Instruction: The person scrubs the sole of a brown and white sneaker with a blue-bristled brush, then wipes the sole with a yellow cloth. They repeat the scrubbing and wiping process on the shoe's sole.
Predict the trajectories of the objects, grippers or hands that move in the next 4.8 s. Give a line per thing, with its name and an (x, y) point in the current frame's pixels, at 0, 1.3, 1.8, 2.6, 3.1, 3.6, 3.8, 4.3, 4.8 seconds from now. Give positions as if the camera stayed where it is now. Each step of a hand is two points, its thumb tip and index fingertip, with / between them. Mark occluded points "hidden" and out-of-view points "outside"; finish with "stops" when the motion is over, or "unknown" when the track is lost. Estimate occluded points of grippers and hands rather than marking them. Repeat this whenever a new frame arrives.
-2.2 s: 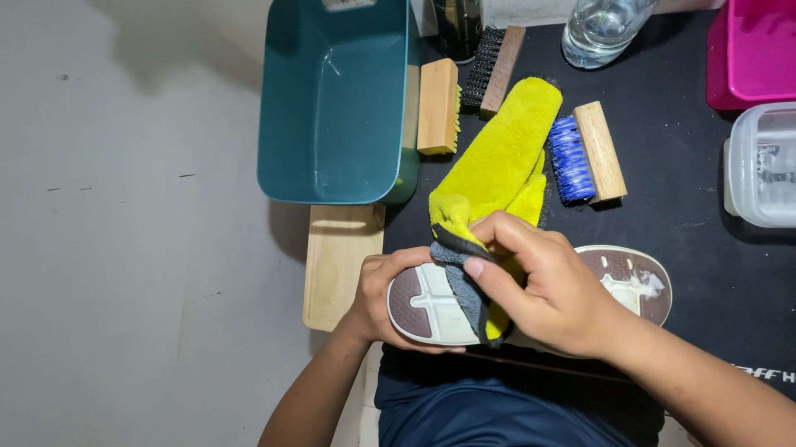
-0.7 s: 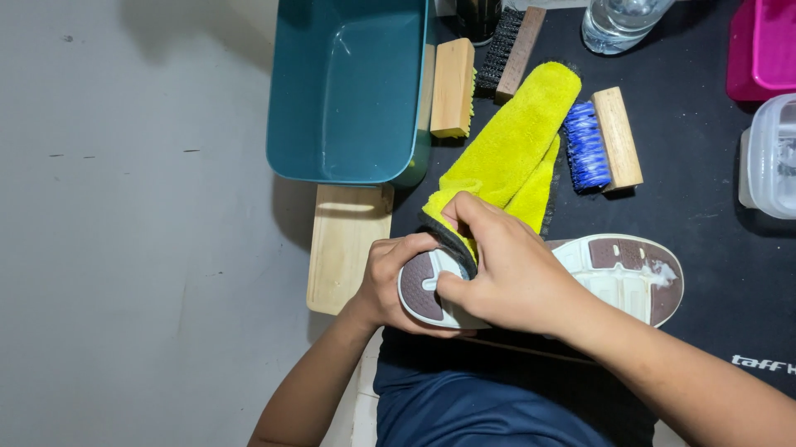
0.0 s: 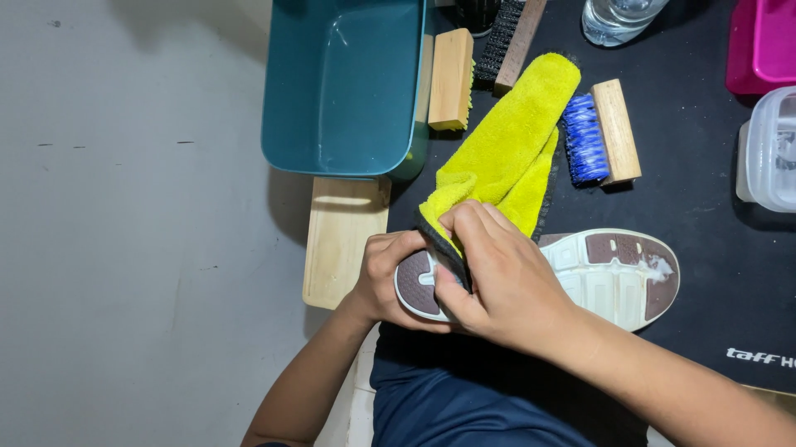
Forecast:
yellow and grey cloth: (504, 161) (506, 157) (501, 200) (615, 199) (555, 218) (548, 214) (547, 213) (540, 208) (541, 199)
left hand: (459, 319)/(433, 248) (466, 328)/(439, 242) (438, 286)/(427, 236) (474, 322)/(437, 235) (469, 332)/(443, 241) stops
right hand: (439, 266)/(447, 245) (459, 241)/(463, 232) (421, 327)/(430, 311) (746, 335)/(694, 322) (527, 353)/(551, 349) (539, 333)/(544, 319) (509, 330)/(523, 316) (513, 337)/(512, 322) (585, 277)/(549, 268)

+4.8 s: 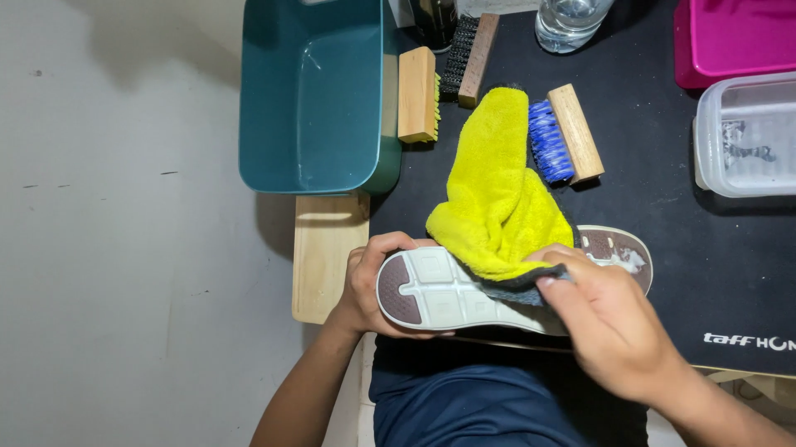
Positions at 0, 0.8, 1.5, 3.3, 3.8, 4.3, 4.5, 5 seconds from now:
brown and white sneaker: (514, 292) (510, 289) (518, 295) (505, 290) (502, 287) (496, 287) (503, 291) (509, 291)
yellow and grey cloth: (500, 205) (549, 219) (526, 246) outside (695, 365) (633, 320) (616, 307) (596, 293)
right hand: (545, 276)/(514, 270) (552, 354)/(565, 334) (504, 393)/(504, 348) (429, 317)/(435, 224) unknown

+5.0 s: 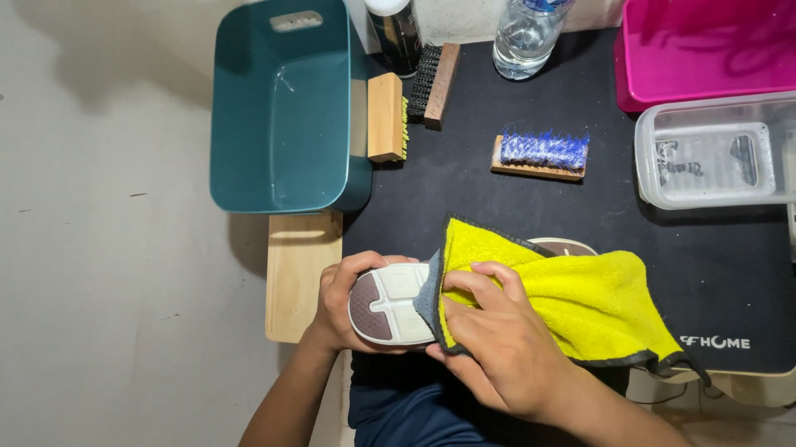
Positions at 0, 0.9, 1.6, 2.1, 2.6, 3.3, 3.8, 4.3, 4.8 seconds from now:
brown and white sneaker: (479, 297) (482, 304) (479, 302) (476, 313) (476, 311) (478, 308) (481, 304) (480, 298) (482, 296)
yellow and grey cloth: (560, 298) (585, 280) (670, 320) (435, 98) (403, 120) stops
blue-bristled wooden brush: (540, 156) (540, 156) (540, 156) (540, 156) (541, 158) (666, 206) (755, 141) (703, 147) (758, 133)
left hand: (412, 354)/(386, 268) (415, 350)/(389, 268) (426, 357)/(389, 269) (421, 360)/(385, 273) (424, 360)/(384, 283) (431, 365)/(388, 274) (433, 360)/(392, 270) stops
right hand: (435, 349)/(455, 340) (559, 296)/(590, 309) (716, 295)/(722, 293) (486, 33)/(483, 46) (549, 209)/(568, 127) (693, 220)/(698, 161) (753, 170)/(762, 120) (704, 170)/(701, 127) (748, 166)/(770, 112)

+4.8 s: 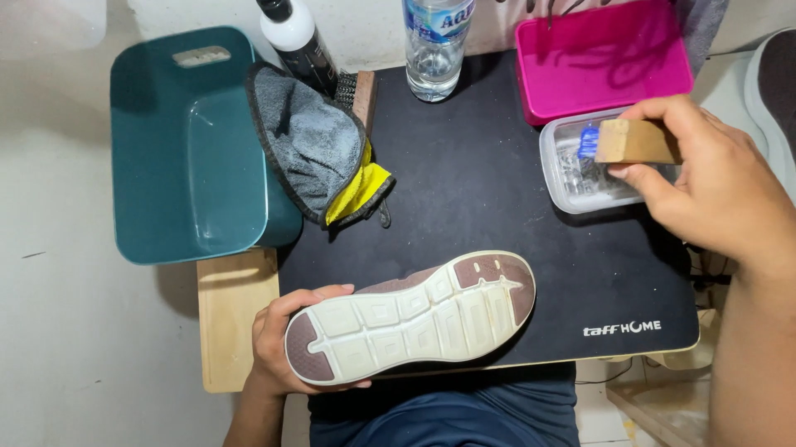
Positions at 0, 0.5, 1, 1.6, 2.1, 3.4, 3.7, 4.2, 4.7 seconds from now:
brown and white sneaker: (412, 319) (425, 326) (417, 328) (383, 329) (383, 326) (384, 326) (386, 318) (388, 325) (385, 317)
blue-bristled wooden brush: (628, 142) (693, 133) (669, 162) (682, 187) (495, 307) (478, 357) (477, 353) (481, 348) (483, 274)
left hand: (372, 386)/(318, 301) (386, 382)/(335, 302) (427, 369)/(382, 302) (424, 394)/(380, 294) (409, 363)/(380, 293) (391, 352)/(381, 289) (396, 350)/(386, 288) (392, 356)/(386, 289) (391, 356)/(386, 291)
right hand: (623, 171)/(633, 123) (772, 101)/(714, 78) (661, 171)/(667, 143) (686, 174)/(671, 169) (469, 364)/(470, 325) (457, 401)/(477, 375) (455, 398)/(477, 372) (463, 397)/(482, 369) (451, 340)/(477, 315)

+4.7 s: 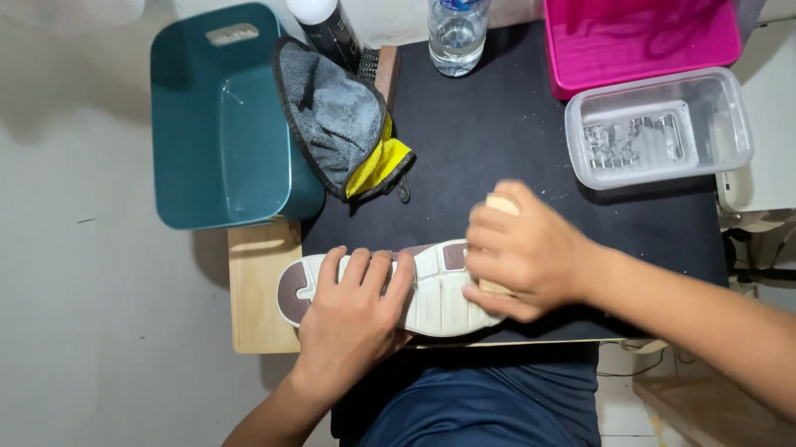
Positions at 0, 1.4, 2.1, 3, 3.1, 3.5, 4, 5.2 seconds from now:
blue-bristled wooden brush: (498, 246) (484, 323) (469, 277) (460, 354) (477, 264) (483, 253) (478, 251) (496, 224)
right hand: (463, 310)/(491, 288) (444, 368)/(476, 340) (431, 329)/(464, 302) (443, 394)/(469, 370) (443, 319)/(475, 304) (442, 312)/(476, 296) (433, 313)/(469, 292) (445, 236)/(475, 227)

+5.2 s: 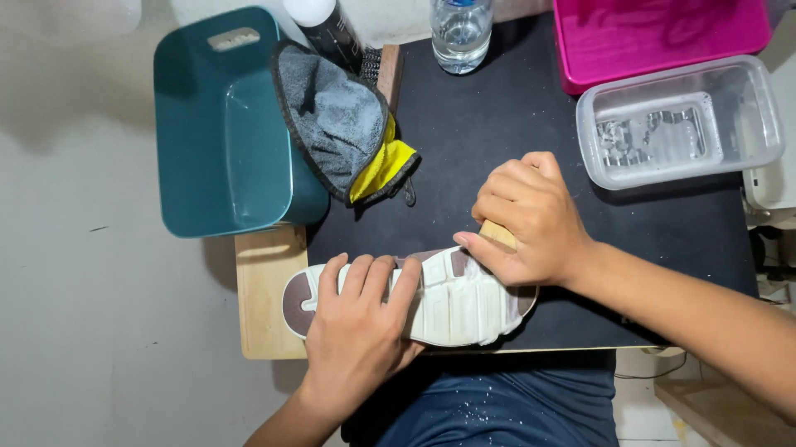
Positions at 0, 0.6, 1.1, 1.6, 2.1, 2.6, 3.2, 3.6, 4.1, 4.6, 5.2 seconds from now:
brown and white sneaker: (412, 298) (416, 294) (419, 299) (421, 299) (422, 302) (418, 299) (423, 281) (403, 306) (408, 288) (413, 285) (418, 293)
blue-bristled wooden brush: (507, 221) (521, 224) (520, 228) (522, 228) (528, 228) (527, 228) (519, 227) (490, 279) (473, 311) (455, 344) (447, 245)
left hand: (425, 327)/(411, 262) (439, 342)/(484, 285) (446, 335)/(487, 314) (461, 335)/(487, 325) (469, 344)/(473, 283) (461, 347)/(453, 280) (440, 338)/(395, 267) (384, 355)/(368, 286) (398, 336)/(390, 262) (394, 336)/(392, 261) (401, 331)/(399, 261)
right hand: (454, 234)/(486, 224) (472, 226)/(497, 217) (471, 231)/(494, 219) (473, 231)/(498, 220) (484, 239)/(500, 223) (492, 238)/(500, 222) (482, 236)/(499, 212) (458, 306)/(468, 265) (449, 356)/(450, 294) (432, 380)/(442, 345) (422, 304)/(438, 275)

